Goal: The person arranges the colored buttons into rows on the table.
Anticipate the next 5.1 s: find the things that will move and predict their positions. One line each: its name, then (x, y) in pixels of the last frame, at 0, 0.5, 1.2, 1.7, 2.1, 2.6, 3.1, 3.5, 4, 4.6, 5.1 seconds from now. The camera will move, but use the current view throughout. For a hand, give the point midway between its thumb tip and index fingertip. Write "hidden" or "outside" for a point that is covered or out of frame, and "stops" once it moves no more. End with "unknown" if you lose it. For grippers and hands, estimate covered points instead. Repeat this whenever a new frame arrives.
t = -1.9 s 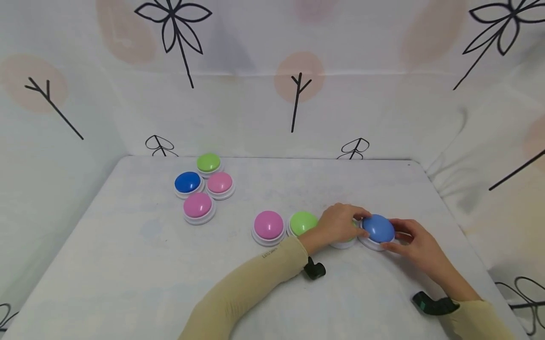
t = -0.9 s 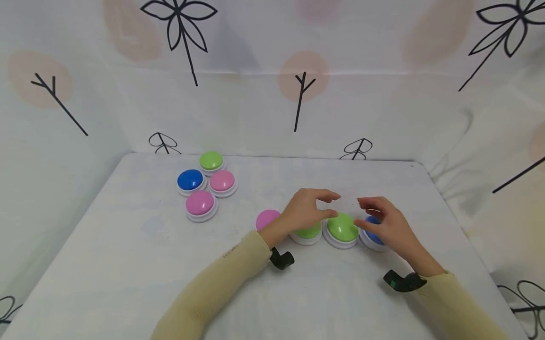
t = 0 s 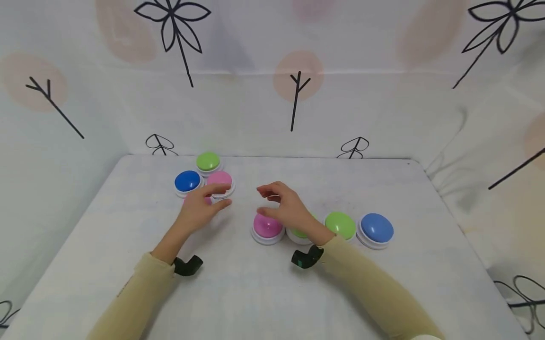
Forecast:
magenta-pink button with white base: (198, 206) (198, 206) (198, 206) (199, 207) (201, 206) (213, 204) (231, 210) (241, 220) (254, 236) (259, 251) (263, 258)
left hand: (237, 194) (199, 196) (201, 205) (201, 205) (203, 204) (215, 202) (230, 208) (239, 218) (251, 233) (257, 247) (264, 253)
right hand: (265, 201) (223, 201) (212, 206) (212, 205) (214, 204) (225, 202) (244, 207) (256, 217) (267, 235) (272, 251) (277, 258)

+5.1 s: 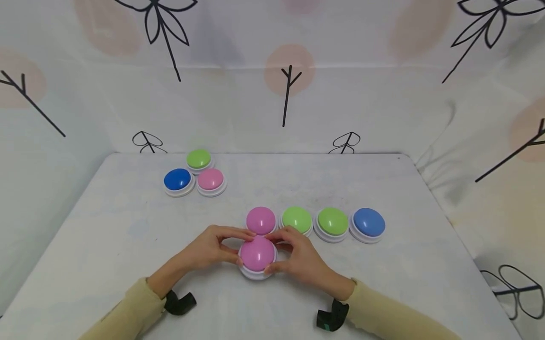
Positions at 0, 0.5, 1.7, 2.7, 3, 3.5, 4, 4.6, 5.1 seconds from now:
left hand: (257, 251) (259, 256) (251, 244) (216, 200) (209, 192) (208, 185) (210, 183) (214, 186) (216, 188)
right hand: (271, 256) (273, 261) (276, 254) (244, 201) (226, 194) (220, 182) (223, 183) stops

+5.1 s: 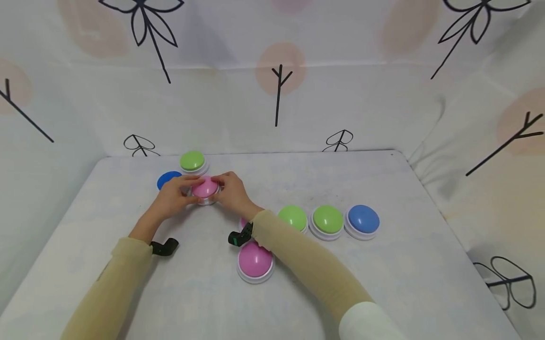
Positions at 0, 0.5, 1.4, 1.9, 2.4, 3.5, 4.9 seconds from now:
light pink button with white base: (205, 190) (205, 190) (209, 184) (218, 186) (236, 193) (279, 224) (293, 260)
left hand: (209, 190) (209, 191) (213, 184) (221, 184) (241, 192) (283, 227) (297, 257)
right hand: (218, 188) (219, 188) (221, 182) (229, 183) (249, 191) (293, 224) (305, 261)

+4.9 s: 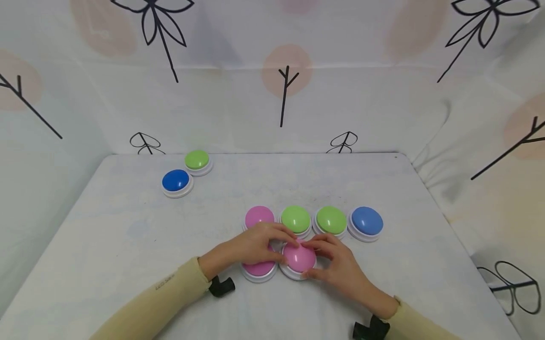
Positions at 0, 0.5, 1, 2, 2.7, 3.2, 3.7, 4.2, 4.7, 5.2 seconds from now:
left hand: (300, 257) (301, 258) (297, 252) (264, 226) (218, 200) (189, 185) (181, 181) stops
right hand: (309, 262) (309, 262) (310, 258) (278, 226) (233, 206) (212, 189) (191, 180) (195, 181) stops

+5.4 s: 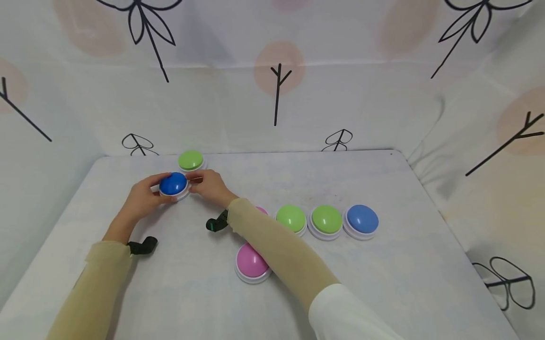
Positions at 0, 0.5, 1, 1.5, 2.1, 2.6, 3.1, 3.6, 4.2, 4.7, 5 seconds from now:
dark blue button with white base: (175, 186) (178, 187) (176, 186) (180, 184) (189, 182) (206, 182) (223, 186) (247, 195) (275, 209) (297, 222) (308, 228)
left hand: (179, 186) (181, 187) (179, 185) (182, 182) (191, 181) (208, 181) (227, 185) (250, 194) (279, 209) (301, 221) (311, 227)
right hand: (193, 183) (191, 185) (187, 184) (192, 180) (202, 178) (220, 179) (239, 183) (264, 193) (291, 208) (313, 221) (324, 226)

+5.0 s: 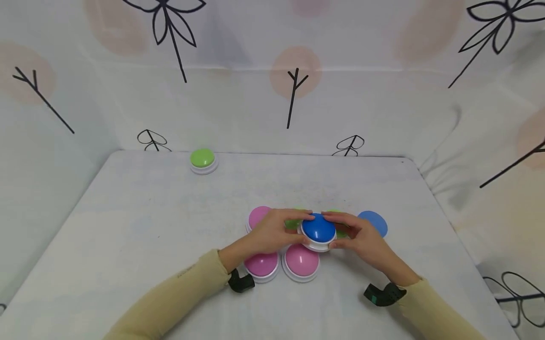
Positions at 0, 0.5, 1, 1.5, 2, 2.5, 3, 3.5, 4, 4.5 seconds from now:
dark blue button with white base: (318, 231) (327, 240) (336, 250) (341, 255) (346, 264) (342, 264) stops
left hand: (321, 231) (330, 239) (335, 247) (340, 252) (346, 263) (344, 262) (344, 259) (336, 248) (308, 223) (263, 198)
right hand: (334, 231) (343, 239) (351, 249) (356, 255) (361, 265) (356, 264) (357, 264) (360, 249) (349, 233) (328, 212)

